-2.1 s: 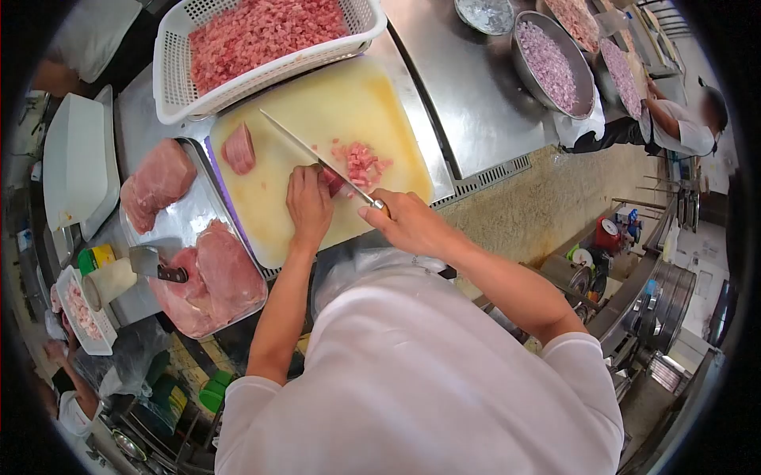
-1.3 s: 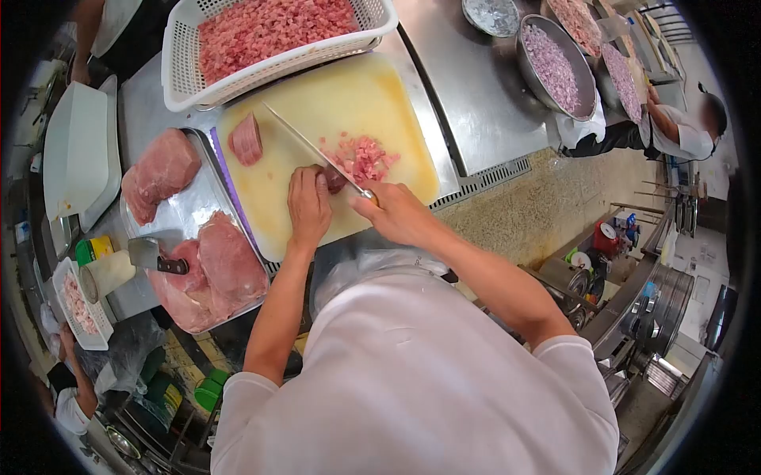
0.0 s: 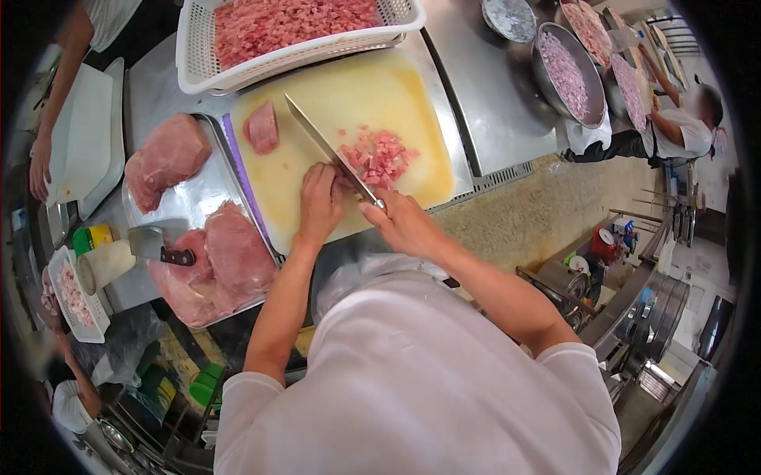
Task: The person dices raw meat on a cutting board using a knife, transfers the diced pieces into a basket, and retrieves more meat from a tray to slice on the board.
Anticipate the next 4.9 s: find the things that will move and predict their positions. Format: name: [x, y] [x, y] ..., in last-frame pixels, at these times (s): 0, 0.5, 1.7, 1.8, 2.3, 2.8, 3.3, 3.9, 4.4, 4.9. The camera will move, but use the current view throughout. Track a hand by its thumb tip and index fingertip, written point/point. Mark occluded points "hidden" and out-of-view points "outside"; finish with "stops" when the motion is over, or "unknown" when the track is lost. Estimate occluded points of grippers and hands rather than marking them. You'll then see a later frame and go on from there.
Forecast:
large cleaver with light wooden handle: [338, 159] [352, 163] [403, 169] [389, 171] [393, 141] [459, 191] [389, 170] [429, 178] [419, 176] [421, 173]
bunch of cut raw meat: [373, 159] [384, 163] [387, 153] [371, 145] outside hidden hidden hidden hidden hidden
left hand: [334, 181]/[337, 176] [309, 175]/[299, 169] [409, 160]/[388, 127] [392, 149]/[372, 123] outside [376, 163]/[349, 128] [365, 114]/[319, 87] [274, 125]/[244, 134] [280, 142]/[250, 128] [280, 147]/[256, 126]
right hand: [362, 206]/[370, 202] [403, 222]/[406, 204] [420, 212]/[418, 217] [403, 216]/[399, 221] [425, 212]/[410, 202] [470, 232]/[463, 230] [408, 225]/[404, 221] [453, 241]/[452, 215] [449, 242]/[443, 217] [447, 236]/[442, 216]

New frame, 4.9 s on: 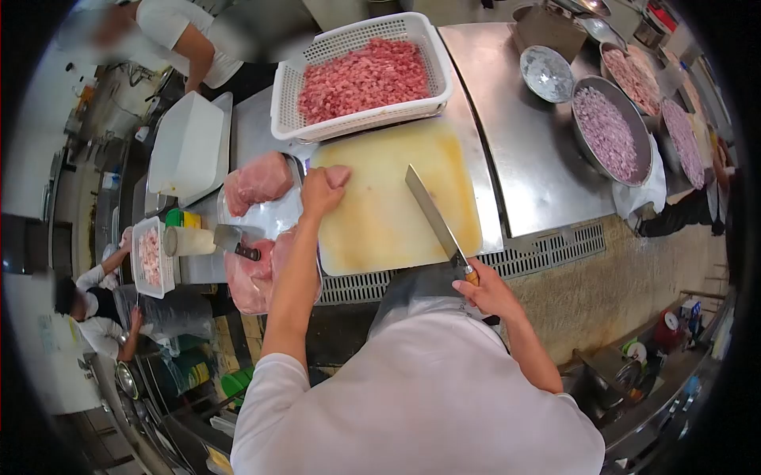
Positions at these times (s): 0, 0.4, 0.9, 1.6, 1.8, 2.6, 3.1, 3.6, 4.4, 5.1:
large cleaver with light wooden handle: [441, 226] [434, 216] [421, 215] [422, 220] [414, 220] [387, 196] [389, 211] [378, 192] [387, 206] [417, 181]
small chunk of raw meat: [335, 177] [392, 195] [383, 202] [388, 209] [388, 207] [388, 206] [389, 207] [392, 202] stops
left hand: [343, 191]/[328, 172] [379, 204]/[394, 180] [382, 206]/[367, 196] [385, 213]/[381, 206] [388, 214]/[387, 203] [386, 213]/[387, 210] [386, 215]/[386, 205] [383, 218]/[384, 212] [384, 217]/[385, 212] [388, 206]/[375, 195]
right hand: [455, 283]/[458, 266] [448, 266]/[450, 265] [443, 243]/[443, 256] [447, 269]/[450, 264] [444, 275]/[451, 266] [402, 232]/[414, 236] [412, 259]/[425, 256] [394, 230]/[407, 231] [403, 249]/[418, 249] [431, 228]/[439, 232]

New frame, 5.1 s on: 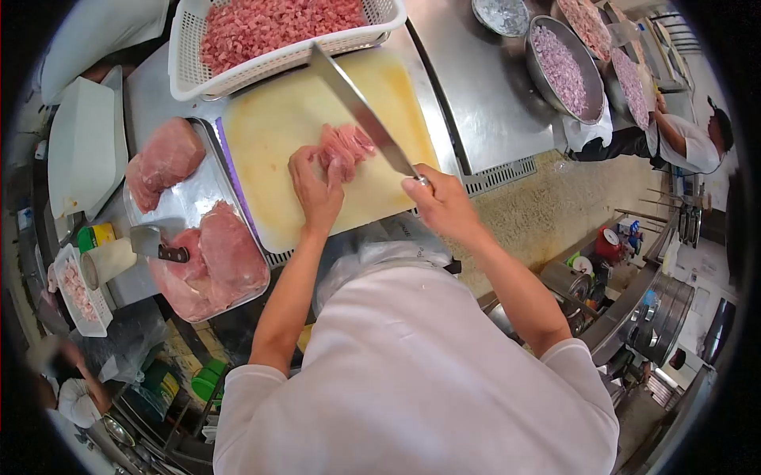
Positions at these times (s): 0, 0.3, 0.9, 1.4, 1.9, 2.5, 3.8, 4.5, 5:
large cleaver with light wooden handle: [372, 123] [405, 130] [371, 159] [382, 149] [343, 134] [339, 126] [335, 134] [331, 132] [324, 134]
small chunk of raw meat: [344, 150] [357, 137] [346, 160] [347, 157] [347, 151] stops
left hand: [332, 157]/[314, 147] [367, 136]/[333, 117] [358, 171]/[324, 132] [349, 166]/[327, 136] [337, 150]/[332, 141] [351, 160]/[330, 136] [333, 148]/[326, 134] [333, 150]/[327, 138] [323, 154]/[318, 142]
right hand: [402, 180]/[404, 181] [423, 183]/[419, 187] [402, 207]/[404, 200] [424, 195]/[427, 193] [383, 174]/[388, 170] [376, 162]/[384, 169] [370, 172]/[384, 176] [356, 178]/[367, 183] [349, 162]/[361, 167]

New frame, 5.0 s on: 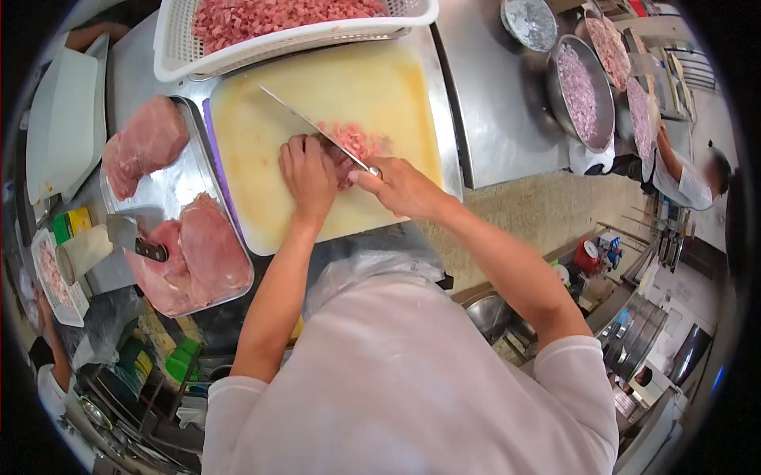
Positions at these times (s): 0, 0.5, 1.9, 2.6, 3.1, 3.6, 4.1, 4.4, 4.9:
large cleaver with light wooden handle: [327, 135] [331, 131] [308, 148] [298, 146] [287, 139] [281, 147] [309, 149] [346, 172] [312, 150]
small chunk of raw meat: [351, 148] [357, 151] [343, 154] [340, 159] [337, 157] [335, 158] [335, 165] [339, 163] [357, 154]
left hand: [321, 153]/[317, 139] [324, 152]/[320, 140] [309, 165]/[308, 150] [305, 170]/[304, 162] [299, 179]/[298, 168] [291, 176]/[292, 165] [291, 170]/[287, 157] [304, 162]/[305, 148] [288, 148]/[278, 140]
right hand: [354, 173]/[363, 175] [358, 183]/[364, 184] [332, 193]/[345, 187] [328, 200]/[342, 195] [316, 192]/[327, 182] [313, 199]/[333, 208] [353, 213]/[365, 213] [391, 228]/[404, 226] [339, 201]/[344, 166]

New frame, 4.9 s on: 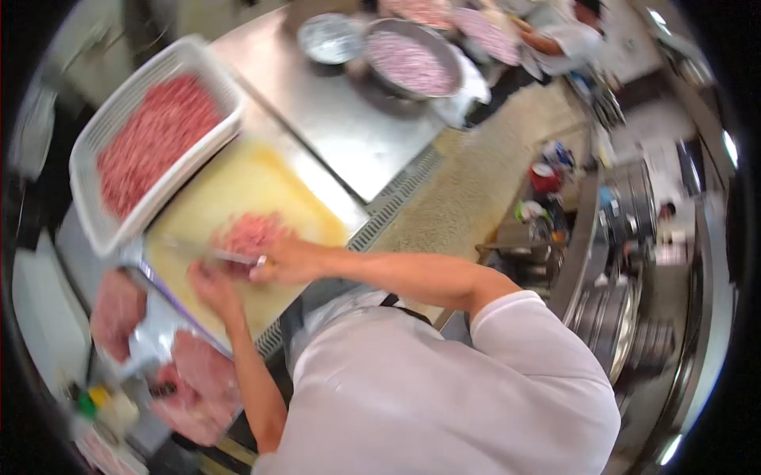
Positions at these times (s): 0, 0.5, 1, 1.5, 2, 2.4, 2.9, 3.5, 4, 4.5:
large cleaver with light wooden handle: [220, 254] [298, 259] [288, 232] [307, 214] [274, 246] [262, 178] [340, 232] [269, 274] [234, 237] [327, 232]
small chunk of raw meat: [252, 239] [276, 227] [254, 246] [258, 239] [249, 236] [178, 94] hidden hidden hidden hidden
left hand: [211, 262]/[202, 261] [243, 218]/[225, 197] [293, 261]/[246, 239] [285, 238]/[248, 216] [263, 232]/[237, 217] [192, 93]/[174, 86] [234, 217]/[213, 198] [239, 249]/[203, 248] [101, 131]/[106, 127] [216, 224]/[216, 224]
right hand: [258, 279]/[250, 252] [344, 277]/[341, 268] [326, 282]/[327, 265] [337, 242]/[334, 245] [308, 282]/[306, 287] [294, 232]/[286, 224] [369, 267]/[363, 263] [301, 303]/[295, 296] [298, 296]/[297, 283] [349, 272]/[349, 267]

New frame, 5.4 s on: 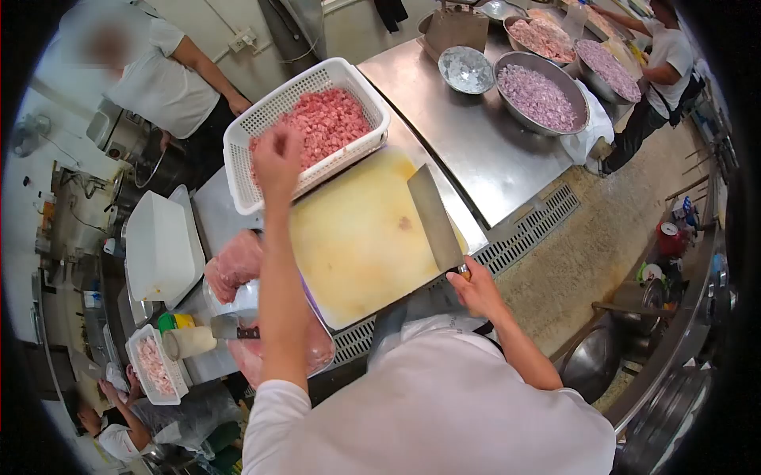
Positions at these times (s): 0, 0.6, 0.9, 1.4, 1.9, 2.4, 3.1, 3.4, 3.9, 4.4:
large cleaver with light wooden handle: [439, 230] [438, 227] [437, 227] [410, 232] [383, 240] [391, 214] stops
small cleaver with dark handle: [234, 330] [234, 330] [234, 330] [234, 330] [234, 330] [234, 330] [234, 330] [232, 328] [277, 373] [251, 376]
left hand: [299, 134]/[294, 130] [339, 159]/[341, 149] [320, 142]/[319, 134] [358, 267]/[344, 246] [315, 316]/[311, 312] [337, 324]/[333, 319] [307, 352]/[308, 350] [248, 368]/[251, 367] [281, 358]/[280, 357] [264, 356]/[267, 360]
right hand: [450, 275]/[452, 270] [448, 275]/[452, 268] [447, 272]/[454, 271] [424, 277]/[427, 260] [401, 291]/[402, 263] [430, 248]/[426, 230] [309, 353]/[301, 340] [251, 339]/[243, 328] [292, 402]/[302, 393] [252, 408]/[259, 382]

